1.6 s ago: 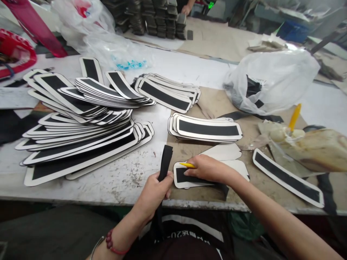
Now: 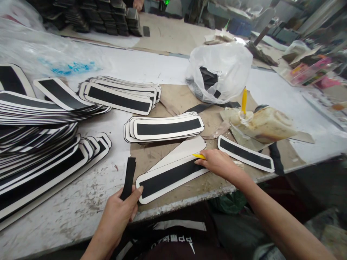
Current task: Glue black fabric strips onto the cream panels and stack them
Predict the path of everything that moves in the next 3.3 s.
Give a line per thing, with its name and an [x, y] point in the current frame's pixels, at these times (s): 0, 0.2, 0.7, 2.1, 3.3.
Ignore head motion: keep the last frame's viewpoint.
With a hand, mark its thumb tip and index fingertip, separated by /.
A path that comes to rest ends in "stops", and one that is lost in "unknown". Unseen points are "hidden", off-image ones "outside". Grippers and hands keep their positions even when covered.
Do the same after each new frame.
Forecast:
yellow-handled glue brush: [201, 157] [201, 157] [212, 152] [235, 192] [224, 176]
bunch of black fabric strips: [128, 181] [129, 181] [129, 181] [113, 207] [107, 178]
cream panel: [173, 177] [173, 177] [175, 177] [183, 191] [169, 175]
black fabric strip: [173, 177] [173, 177] [175, 177] [183, 190] [169, 174]
left hand: [145, 185]/[139, 194] [145, 185]/[138, 195] [145, 185]/[139, 193] [129, 201]/[133, 203] [131, 176]/[130, 172]
right hand: [198, 161]/[202, 161] [198, 161]/[202, 161] [208, 154]/[214, 155] [220, 177]/[227, 185] [212, 160]/[213, 167]

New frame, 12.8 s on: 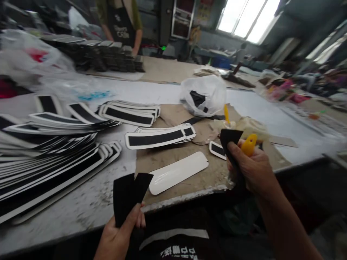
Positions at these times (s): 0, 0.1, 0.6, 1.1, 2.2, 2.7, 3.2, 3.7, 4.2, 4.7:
yellow-handled glue brush: [247, 148] [217, 158] [162, 172] [156, 174] [198, 155] [199, 156] [203, 151] [209, 153] [212, 167] [212, 167]
bunch of black fabric strips: [128, 201] [112, 202] [133, 181] [138, 177] [140, 177] [138, 178] [138, 178] [139, 179] stops
cream panel: [178, 173] [178, 173] [179, 172] [180, 172] [175, 176] [173, 175] [174, 176] [180, 173] [179, 180] [178, 181]
black fabric strip: [233, 159] [212, 174] [177, 182] [177, 180] [175, 174] [174, 173] [175, 174] [180, 172] [179, 179] [178, 180]
left hand: [136, 205]/[132, 225] [133, 202]/[129, 213] [147, 180]/[146, 189] [150, 180]/[151, 183] [154, 179]/[147, 190] [153, 180]/[147, 190] [153, 181]/[146, 189] [152, 181]/[146, 188] [153, 183]/[148, 191] [154, 182]/[149, 190]
right hand: [226, 145]/[228, 153] [204, 160]/[211, 166] [161, 180]/[167, 180] [159, 179]/[162, 177] [197, 159]/[199, 159] [196, 159]/[200, 160] [200, 156]/[205, 156] [199, 158]/[209, 163] [201, 167]/[208, 174] [202, 167]/[210, 176]

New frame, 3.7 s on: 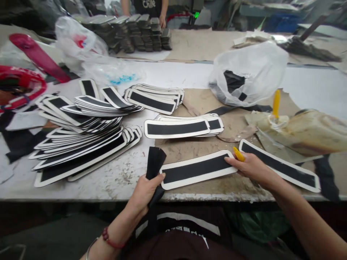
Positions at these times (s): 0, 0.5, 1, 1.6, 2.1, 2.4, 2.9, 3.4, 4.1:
yellow-handled glue brush: [239, 155] [239, 173] [239, 173] [239, 170] [246, 179] [250, 184] [253, 188] [252, 189] [252, 182]
bunch of black fabric strips: [155, 168] [156, 169] [156, 168] [159, 168] [150, 168] [145, 170] [143, 173] [144, 169] [147, 166]
cream panel: [198, 170] [196, 176] [194, 177] [194, 176] [194, 175] [200, 175] [201, 178] [192, 178] [195, 174]
black fabric strip: [198, 170] [196, 177] [194, 177] [194, 176] [194, 175] [199, 175] [199, 178] [193, 178] [197, 173]
left hand: [166, 173]/[161, 177] [168, 176]/[162, 180] [169, 175]/[164, 180] [170, 175]/[165, 179] [166, 174]/[163, 176] [164, 175]/[161, 171] [161, 178]/[162, 171] [164, 177]/[163, 169] [167, 174]/[166, 170]
right hand: [224, 159]/[236, 167] [225, 169]/[232, 179] [226, 169]/[235, 183] [224, 168]/[232, 176] [227, 166]/[240, 180] [231, 166]/[243, 175] [233, 172]/[246, 180] [235, 169]/[242, 180] [249, 156]/[246, 173]

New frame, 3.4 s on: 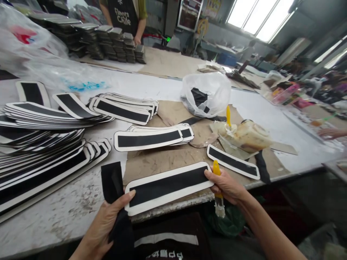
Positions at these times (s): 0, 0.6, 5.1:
yellow-handled glue brush: [218, 187] [218, 181] [230, 123]
bunch of black fabric strips: [113, 188] [120, 182] hidden
right hand: [204, 171]/[211, 180] [213, 158]/[213, 174] [238, 127]/[233, 124]

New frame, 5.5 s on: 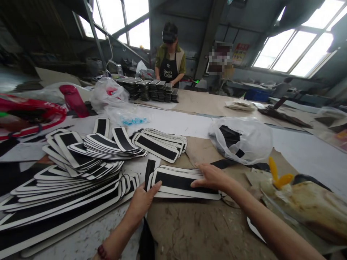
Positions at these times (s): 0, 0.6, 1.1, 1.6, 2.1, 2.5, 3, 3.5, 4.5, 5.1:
bunch of black fabric strips: [149, 177] [145, 206] outside stops
cream panel: [185, 183] [182, 196] hidden hidden hidden hidden hidden hidden outside outside
black fabric strip: [185, 183] [182, 196] hidden hidden hidden hidden hidden hidden outside outside
stack of black-striped cream panels: [187, 183] [187, 191] [187, 200] [189, 197] [190, 215] [192, 216] [195, 216] [197, 220] [198, 259] [206, 259]
left hand: [162, 181]/[158, 183] [158, 199]/[156, 190] [156, 214]/[149, 210] [161, 207]/[157, 197] [161, 218]/[160, 199] [169, 216]/[168, 195] [171, 212]/[170, 201] [171, 225]/[169, 206] [173, 246]/[173, 233] [172, 244]/[173, 233]
right hand: [192, 187]/[195, 166] [193, 199]/[196, 178] [195, 210]/[195, 184] [196, 210]/[196, 187] [200, 233]/[201, 203] [200, 236]/[199, 200] [231, 242]/[240, 203] [227, 236]/[238, 203] [202, 254]/[210, 209] [193, 255]/[197, 213]

